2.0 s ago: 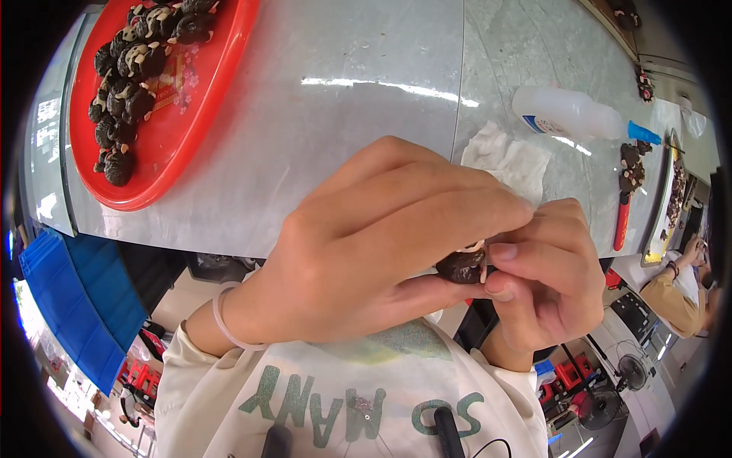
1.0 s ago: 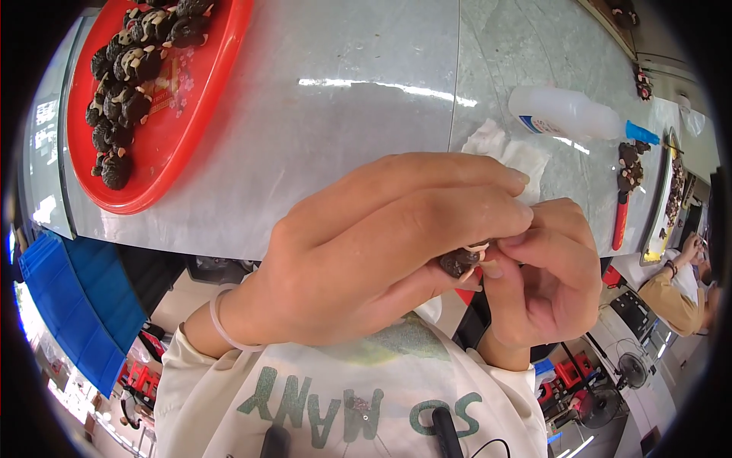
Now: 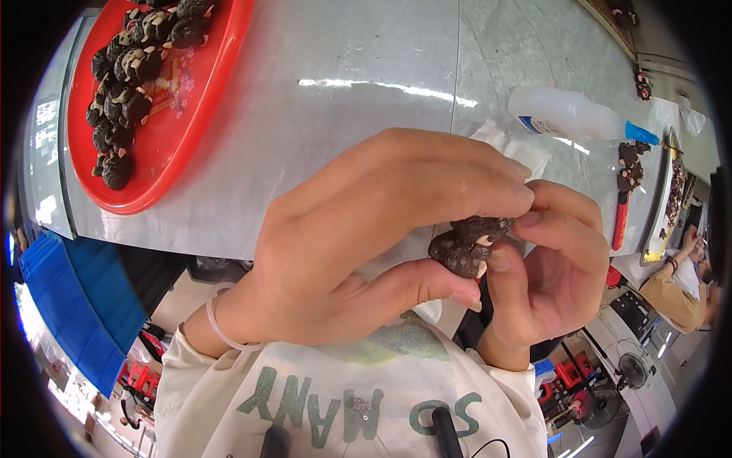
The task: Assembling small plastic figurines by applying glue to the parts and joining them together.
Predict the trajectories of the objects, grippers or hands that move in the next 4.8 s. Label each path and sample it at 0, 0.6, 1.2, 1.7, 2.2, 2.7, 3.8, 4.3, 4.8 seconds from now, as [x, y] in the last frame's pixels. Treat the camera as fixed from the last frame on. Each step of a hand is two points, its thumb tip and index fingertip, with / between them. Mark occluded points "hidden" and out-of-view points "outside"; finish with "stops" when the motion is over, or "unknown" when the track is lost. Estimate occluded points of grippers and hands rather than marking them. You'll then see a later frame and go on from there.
assembled dark-haired figurine: [471, 242] [458, 243] [155, 60] [158, 30] [163, 26] [125, 131] [100, 148] [105, 117] hidden
left hand: [472, 309]/[496, 194] [469, 313]/[493, 194] [163, 105]/[163, 30] [116, 70]/[112, 47] [153, 30]/outside [133, 153]/[118, 96] [100, 158]/[73, 112] [86, 129]/[82, 91] unknown
right hand: [485, 261]/[525, 226] [477, 224]/[510, 210] [487, 232]/[497, 222] [492, 228]/[498, 223] [537, 202]/[543, 195] [534, 206]/[538, 201] [547, 200]/[549, 193] stops

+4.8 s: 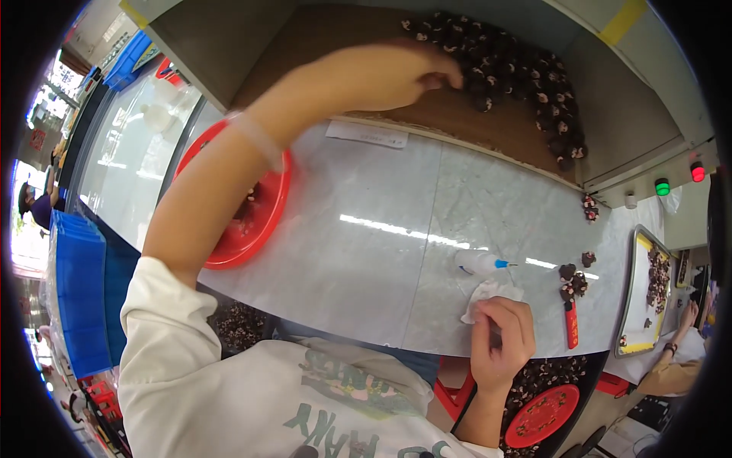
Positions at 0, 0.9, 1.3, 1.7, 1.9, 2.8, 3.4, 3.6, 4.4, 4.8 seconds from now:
glue bottle with blue nozzle: [479, 262] [479, 262] [479, 262] [479, 262] [479, 262] [505, 309] [512, 312] [504, 309] [538, 274] [460, 244]
crumpled white tissue: [486, 297] [492, 240] [510, 293] [519, 288] stops
dark-haired figurine head: hidden [364, 292] [386, 289] [396, 295] [396, 295] [400, 295] [399, 296] [401, 297] [402, 299] [393, 299]
left hand: [435, 87]/[446, 83] [367, 303]/[375, 275] [382, 293]/[401, 271] [394, 310]/[408, 277] [394, 312]/[409, 277] [405, 313]/[409, 269] [407, 326]/[411, 275] [407, 329]/[412, 276] [411, 328]/[412, 284] [394, 321]/[403, 285]
right hand: [488, 313]/[487, 308] [473, 282]/[498, 250] [491, 301]/[509, 269] [523, 291]/[543, 261] [473, 280]/[491, 242] [516, 324]/[525, 268] [522, 331]/[527, 274] [497, 353]/[510, 282] [528, 298]/[545, 259] [499, 258]/[514, 224]

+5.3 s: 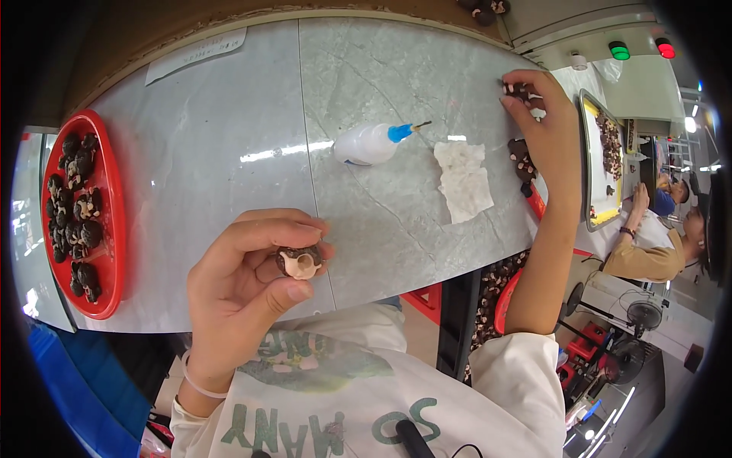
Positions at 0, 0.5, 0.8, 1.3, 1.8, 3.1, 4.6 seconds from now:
dark-haired figurine head: [297, 263] [302, 263] [293, 268] [305, 282] [324, 297] [325, 280] [78, 251]
dark figurine body with red collar: [517, 90] [557, 138] [509, 199] [346, 285] [338, 287] [327, 279] hidden
right hand: [515, 100]/[515, 76] [542, 153]/[555, 129] [505, 217]/[519, 176] [356, 315]/[374, 259] [337, 316]/[358, 264] [349, 277]/[349, 242] [421, 233]/[413, 235]

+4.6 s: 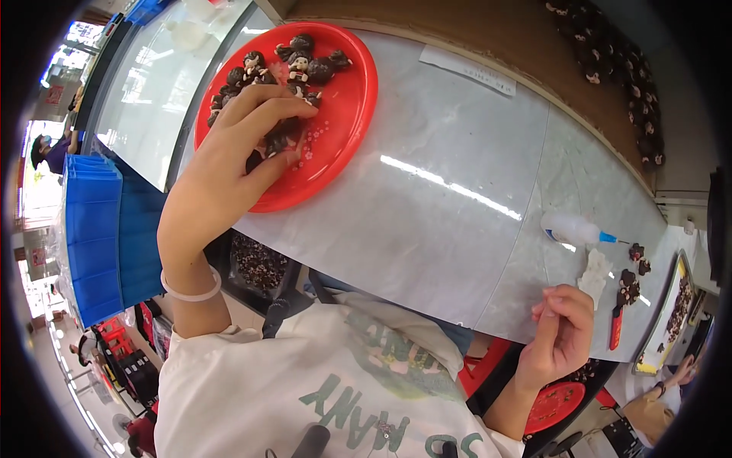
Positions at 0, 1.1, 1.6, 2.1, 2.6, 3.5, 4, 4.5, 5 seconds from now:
glue bottle with blue nozzle: [574, 230] [574, 230] [574, 230] [558, 238] [602, 305] [603, 312] [592, 318] [608, 286] [557, 254]
dark-haired figurine head: [282, 135] [303, 148] stops
dark-haired figurine head: hidden hidden outside [495, 247] [497, 276] [503, 287] [501, 293] [503, 296] [501, 290]
dark figurine body with red collar: hidden hidden hidden hidden hidden [618, 271] [618, 271] [626, 277] [631, 281]
left hand: [287, 159]/[306, 116] outside [532, 15]/[531, 2] [485, 300]/[511, 262] [492, 302]/[514, 252] [506, 331]/[512, 263] [503, 335]/[513, 274] [492, 318]/[520, 279] [496, 316]/[511, 272]
right hand: [555, 303]/[554, 301] [546, 308]/[543, 305] [540, 316]/[538, 311] [546, 253]/[564, 220] [608, 325]/[620, 284] [612, 330]/[617, 273] [566, 345]/[617, 284] [594, 309]/[625, 275] [629, 286]/[637, 273]

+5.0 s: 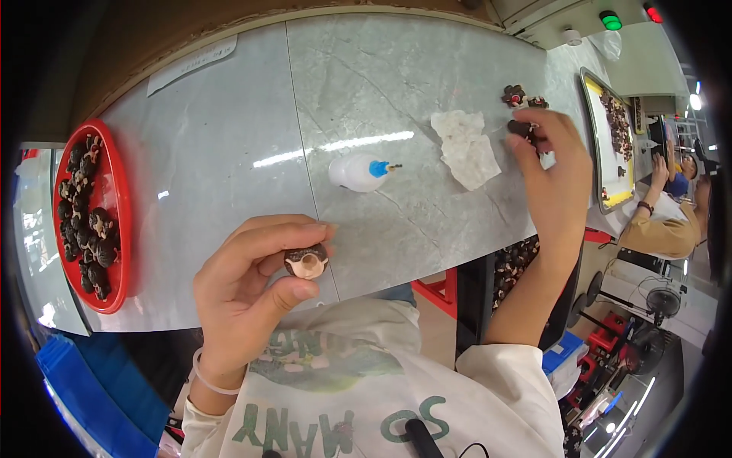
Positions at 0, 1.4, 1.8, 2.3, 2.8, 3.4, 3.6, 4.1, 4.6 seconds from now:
dark-haired figurine head: [307, 260] [311, 278] [323, 296] [325, 263] [330, 297] [328, 285] [327, 304] [299, 286] [95, 250]
dark figurine body with red collar: [523, 131] [348, 285] [342, 291] [346, 263] [336, 294] [336, 295] [333, 315] [305, 310] hidden
left hand: [320, 292]/[311, 231] [331, 327]/[312, 242] [344, 327]/[318, 259] [343, 284]/[318, 231] [343, 318]/[324, 258] [355, 312]/[320, 254] [354, 327]/[302, 270] [326, 320]/[294, 247] [104, 256]/[90, 226]
right hand: [524, 138]/[525, 118] [356, 314]/[367, 266] [342, 321]/[353, 268] [344, 290]/[374, 240] [349, 286]/[368, 259] [363, 269]/[356, 234] [352, 284]/[346, 248] [420, 251]/[433, 205] [439, 222]/[441, 200]

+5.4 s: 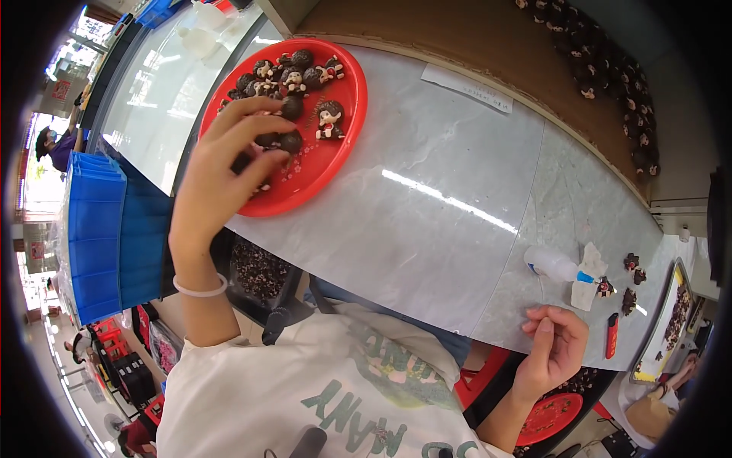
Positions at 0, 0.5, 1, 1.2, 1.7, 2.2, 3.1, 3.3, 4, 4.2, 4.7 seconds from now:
glue bottle with blue nozzle: [554, 266] [554, 266] [554, 266] [554, 266] [554, 266] [547, 270] [601, 321] [598, 320] [586, 355] [582, 345] [579, 289]
dark-haired figurine head: hidden hidden hidden hidden [515, 1] [492, 246] [509, 294] stops
left hand: [276, 150]/[283, 127] [284, 117]/[272, 78] outside outside [517, 14]/[515, 8] [483, 269]/[511, 222] [509, 327]/[524, 275] [510, 332]/[523, 274] [509, 339]/[524, 285] [507, 336]/[523, 283] [510, 329]/[520, 283]
right hand: [549, 320]/[555, 310] [545, 318]/[547, 310] [541, 319]/[538, 313] [538, 320]/[535, 315] [537, 322]/[535, 317] [532, 282]/[561, 252] [623, 344]/[615, 289] [610, 342]/[612, 288] [593, 358]/[628, 307] [598, 354]/[625, 307] [564, 299]/[598, 276]

